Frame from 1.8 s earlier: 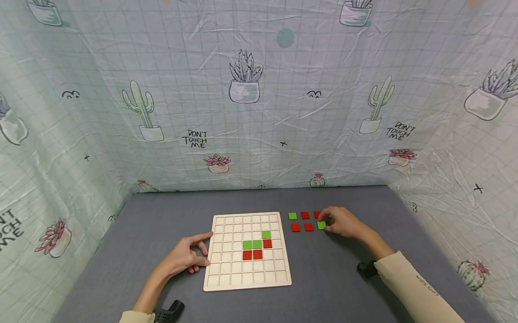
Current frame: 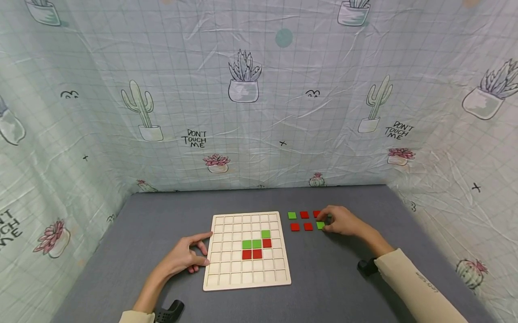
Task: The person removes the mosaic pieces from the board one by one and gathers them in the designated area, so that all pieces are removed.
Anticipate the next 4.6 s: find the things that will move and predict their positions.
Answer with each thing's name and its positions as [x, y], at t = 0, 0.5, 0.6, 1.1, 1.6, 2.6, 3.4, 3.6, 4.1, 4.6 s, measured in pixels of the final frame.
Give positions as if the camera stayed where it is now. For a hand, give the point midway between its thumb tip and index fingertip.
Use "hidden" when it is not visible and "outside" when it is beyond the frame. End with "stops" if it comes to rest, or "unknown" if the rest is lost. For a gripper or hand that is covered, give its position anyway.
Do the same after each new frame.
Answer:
right hand: [320, 226] [304, 223] [300, 223] [279, 224] [267, 229] [263, 236] [263, 236] [264, 235] stops

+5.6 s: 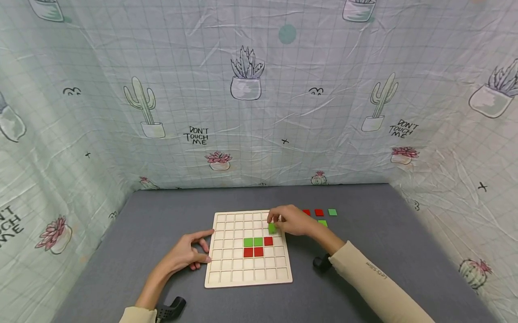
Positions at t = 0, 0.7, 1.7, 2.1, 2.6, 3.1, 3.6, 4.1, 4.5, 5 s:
green square mosaic tile: [272, 229] [287, 223] [313, 218] [321, 218] [331, 219] [336, 222] stops
right hand: [270, 225] [284, 221] [310, 216] [320, 216] [329, 217] [333, 219] [334, 220] [335, 221] stops

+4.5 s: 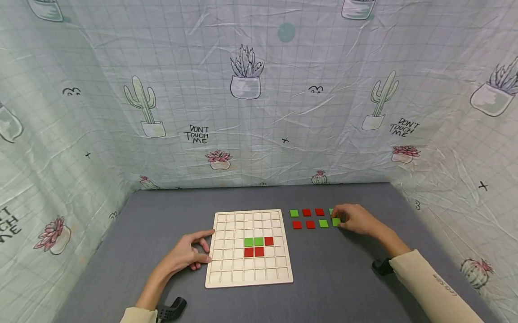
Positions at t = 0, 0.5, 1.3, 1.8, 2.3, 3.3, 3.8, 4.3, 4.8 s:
right hand: [334, 224] [333, 224] [333, 225] [333, 226] [333, 226] [308, 217] [292, 217] [275, 223] [259, 230]

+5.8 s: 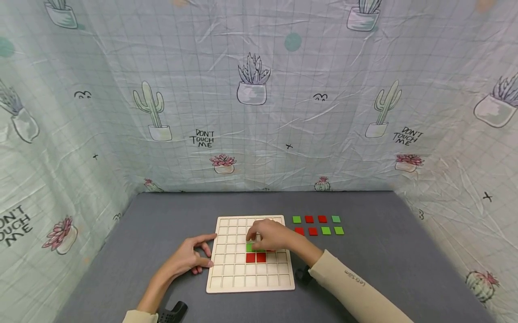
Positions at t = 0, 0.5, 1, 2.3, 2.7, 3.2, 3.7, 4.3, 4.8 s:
green square mosaic tile: [250, 248] [250, 248] [251, 247] [255, 242] [266, 237] [279, 236] [291, 236] [302, 241] [304, 244]
right hand: [247, 247] [248, 249] [249, 249] [252, 240] [263, 235] [277, 234] [290, 235] [301, 239] [302, 242]

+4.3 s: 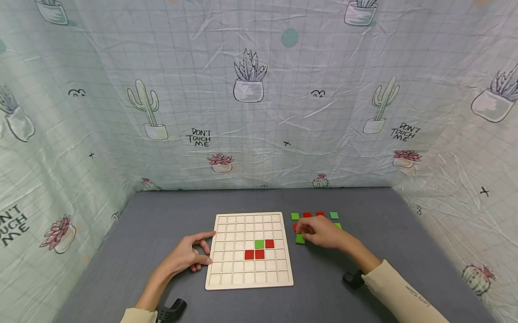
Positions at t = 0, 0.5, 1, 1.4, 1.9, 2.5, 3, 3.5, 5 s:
right hand: [299, 237] [301, 239] [301, 243] [300, 243] [300, 243] [298, 241] [284, 237] [267, 238] [257, 245]

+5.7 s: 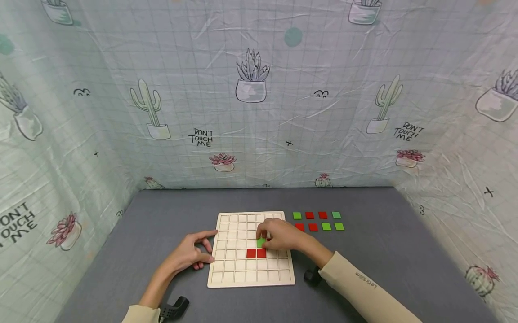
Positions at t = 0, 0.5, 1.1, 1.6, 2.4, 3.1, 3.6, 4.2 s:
green square mosaic tile: [261, 243] [261, 243] [261, 244] [264, 240] [284, 238] [296, 236] [304, 236] [314, 236]
right hand: [258, 245] [258, 244] [259, 241] [261, 237] [282, 235] [294, 233] [301, 234] [313, 234]

